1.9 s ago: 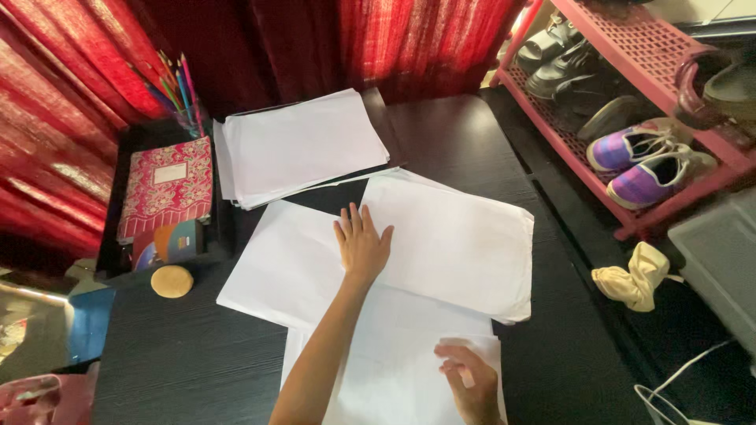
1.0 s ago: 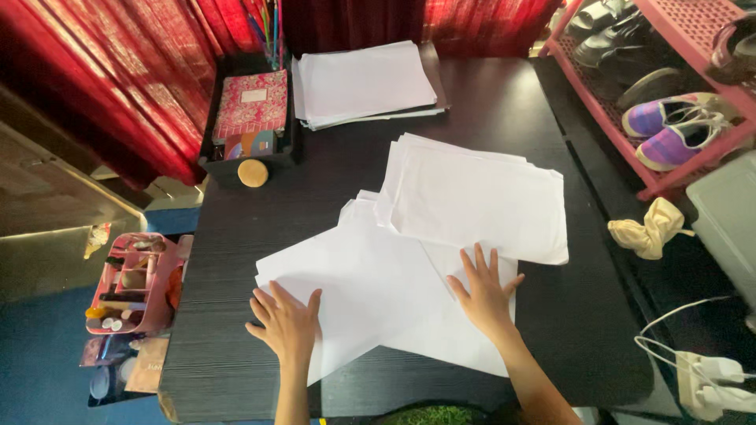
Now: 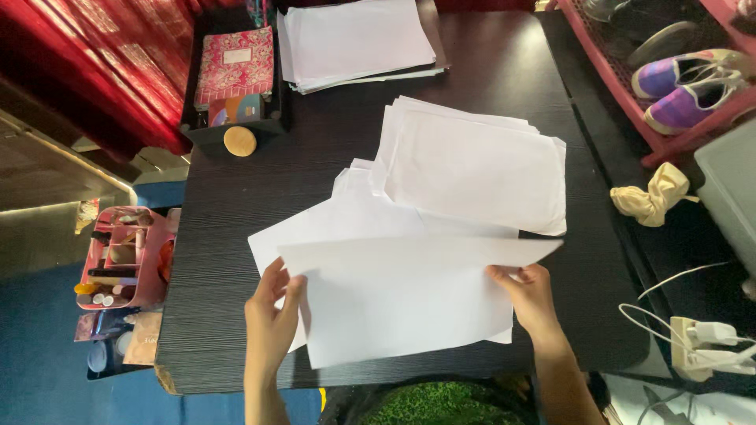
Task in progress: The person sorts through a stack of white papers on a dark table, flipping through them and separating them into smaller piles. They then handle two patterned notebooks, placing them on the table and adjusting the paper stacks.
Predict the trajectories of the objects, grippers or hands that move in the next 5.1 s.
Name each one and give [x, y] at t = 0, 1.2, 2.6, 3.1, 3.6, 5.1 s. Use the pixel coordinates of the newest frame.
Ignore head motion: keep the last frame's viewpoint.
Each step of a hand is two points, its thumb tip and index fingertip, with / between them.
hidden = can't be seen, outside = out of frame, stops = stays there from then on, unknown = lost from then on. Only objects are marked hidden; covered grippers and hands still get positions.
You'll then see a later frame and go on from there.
sheaf of white papers: [408, 295] [377, 293] [467, 341] [600, 230] [532, 326] [484, 259]
left hand: [292, 277]/[288, 263] [337, 342]/[349, 310] [427, 387]/[420, 348] [399, 198]/[381, 192] [375, 242]/[391, 233] [291, 242]/[295, 230]
right hand: [491, 273]/[491, 269] [461, 280]/[520, 224] [498, 306]/[499, 292] [621, 278]/[633, 275] [604, 262]/[590, 245] [528, 254]/[526, 250]

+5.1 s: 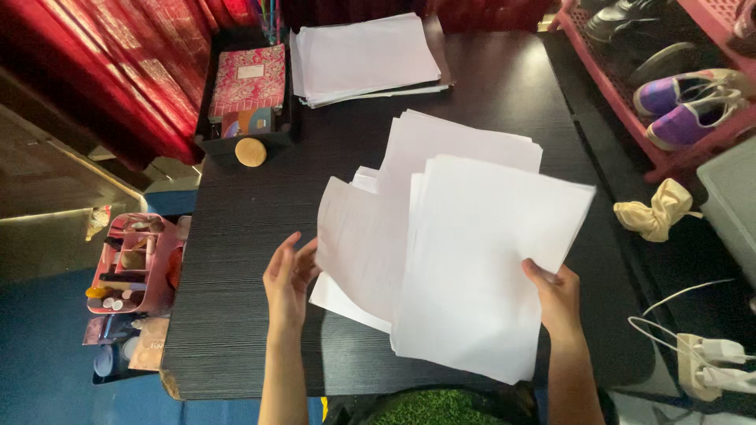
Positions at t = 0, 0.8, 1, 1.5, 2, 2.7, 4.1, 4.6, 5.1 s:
sheaf of white papers: [484, 266] [471, 260] [486, 243] [502, 251] [537, 247] [532, 275] [522, 250] [503, 272] [404, 282]
left hand: [296, 246]/[301, 235] [356, 275]/[367, 254] [359, 327]/[357, 244] [376, 276]/[369, 252] [328, 275]/[322, 267] [350, 313]/[353, 253] [369, 251]/[345, 217] [397, 293]/[390, 239] [349, 292]/[336, 278]
right hand: [527, 261]/[526, 258] [515, 253]/[513, 238] [526, 255]/[524, 241] [496, 270]/[507, 254] [548, 273]/[562, 241] [538, 266]/[548, 246] [546, 278]/[554, 259] [514, 279]/[525, 248] [452, 295]/[461, 266]

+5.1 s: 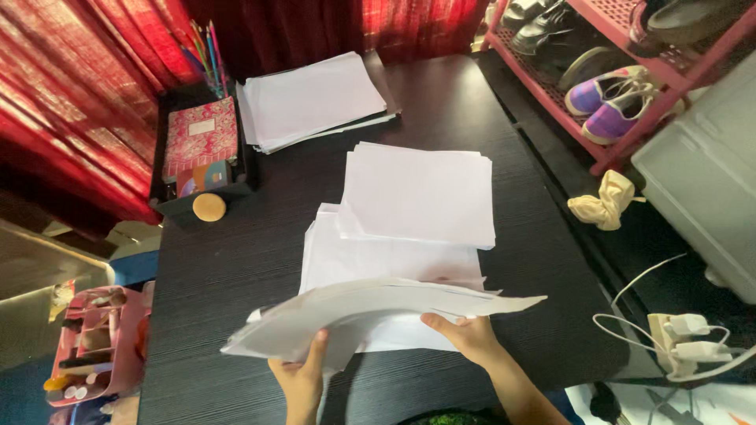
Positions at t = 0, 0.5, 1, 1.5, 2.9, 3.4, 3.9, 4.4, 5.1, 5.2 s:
sheaf of white papers: [378, 313] [496, 236] [522, 252] [496, 297] [407, 272] [467, 244] [468, 244] [350, 247] [337, 260] [317, 251]
left hand: [325, 332]/[311, 319] [365, 247]/[356, 238] [337, 230]/[324, 218] [275, 276]/[280, 273] [346, 311]/[333, 297] [329, 260]/[302, 252] [293, 245]/[290, 235] [213, 344]/[201, 268] [297, 287]/[294, 284] [280, 287]/[277, 278]
right hand: [426, 319]/[431, 288] [511, 277]/[532, 265] [533, 291]/[558, 272] [503, 311]/[507, 278] [449, 283]/[452, 276] [501, 277]/[504, 272] [509, 264]/[514, 244] [404, 241]/[407, 230] [414, 247]/[403, 236] [419, 222]/[400, 223]

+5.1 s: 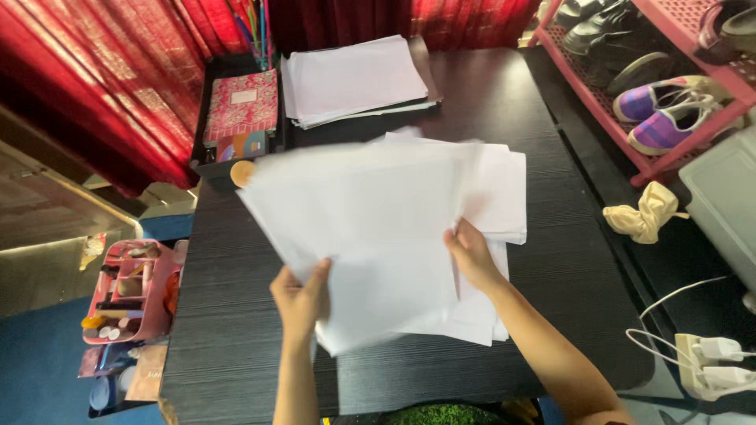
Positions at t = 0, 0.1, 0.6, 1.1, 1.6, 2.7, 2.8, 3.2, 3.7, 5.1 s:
sheaf of white papers: [366, 236] [347, 226] [347, 262] [364, 237] [308, 217] [399, 246] [409, 273] [556, 202] [508, 239] [423, 272]
thin pile of white papers: [484, 189] [484, 189] [446, 179] [465, 201] [461, 218] [486, 177] [486, 177] [442, 191] [426, 201] [455, 183]
left hand: [325, 258]/[321, 256] [309, 256]/[305, 247] [318, 275]/[314, 272] [325, 240]/[321, 244] [270, 238]/[268, 227] [365, 280]/[334, 258] [374, 280]/[351, 257] [415, 235]/[390, 222] [390, 243]/[385, 240] [368, 318]/[361, 304]
right hand: [445, 231]/[433, 220] [452, 208]/[431, 207] [446, 168]/[462, 146] [472, 208]/[503, 207] [502, 240]/[512, 238] [467, 284]/[469, 263] [458, 290]/[458, 277] [556, 263]/[543, 258] [541, 276]/[529, 272] [465, 303]/[464, 290]

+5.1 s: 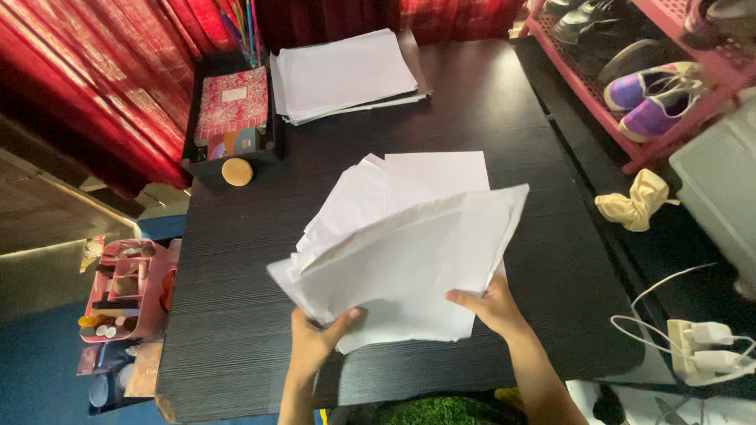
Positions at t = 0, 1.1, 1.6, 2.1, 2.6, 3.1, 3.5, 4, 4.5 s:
sheaf of white papers: [408, 266] [493, 240] [491, 248] [497, 249] [492, 214] [525, 194] [541, 215] [479, 228] [448, 231]
fanned pile of white papers: [354, 207] [354, 207] [354, 207] [354, 207] [354, 207] [354, 237] [357, 231] [299, 220] [299, 220]
thin pile of white papers: [437, 177] [410, 205] [411, 215] [418, 216] hidden hidden hidden hidden hidden
left hand: [353, 312]/[347, 299] [398, 247]/[373, 227] [388, 241]/[385, 229] [409, 243]/[403, 230] [399, 301]/[395, 285] [396, 268]/[354, 246] [337, 235]/[317, 221] [341, 244]/[354, 236] [381, 276]/[377, 267]
right hand: [449, 295]/[449, 282] [526, 269]/[523, 273] [528, 275]/[524, 280] [537, 278]/[524, 279] [505, 260]/[505, 243] [524, 247]/[541, 227] [533, 263]/[532, 252] [499, 261]/[495, 248] [472, 255]/[492, 224]

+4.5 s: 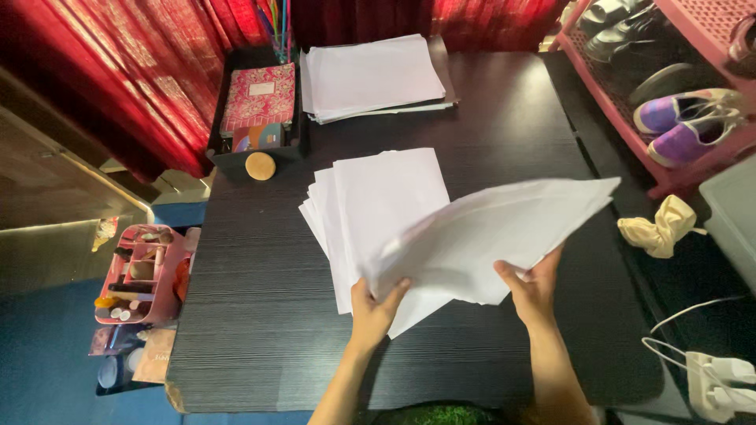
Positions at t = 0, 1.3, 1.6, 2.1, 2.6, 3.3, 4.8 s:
sheaf of white papers: [478, 242] [540, 244] [508, 234] [459, 250] [497, 242] [492, 248] [538, 235]
left hand: [408, 281]/[403, 271] [323, 249]/[322, 243] [367, 284]/[377, 281] [392, 299]/[400, 300] [345, 263]/[315, 242] [364, 281]/[363, 273] [381, 266]/[336, 240]
right hand: [501, 268]/[523, 238] [536, 284]/[532, 286] [523, 280]/[515, 263] [492, 283]/[495, 272] [526, 282]/[523, 278] [525, 284]/[521, 288] [549, 284]/[557, 265]

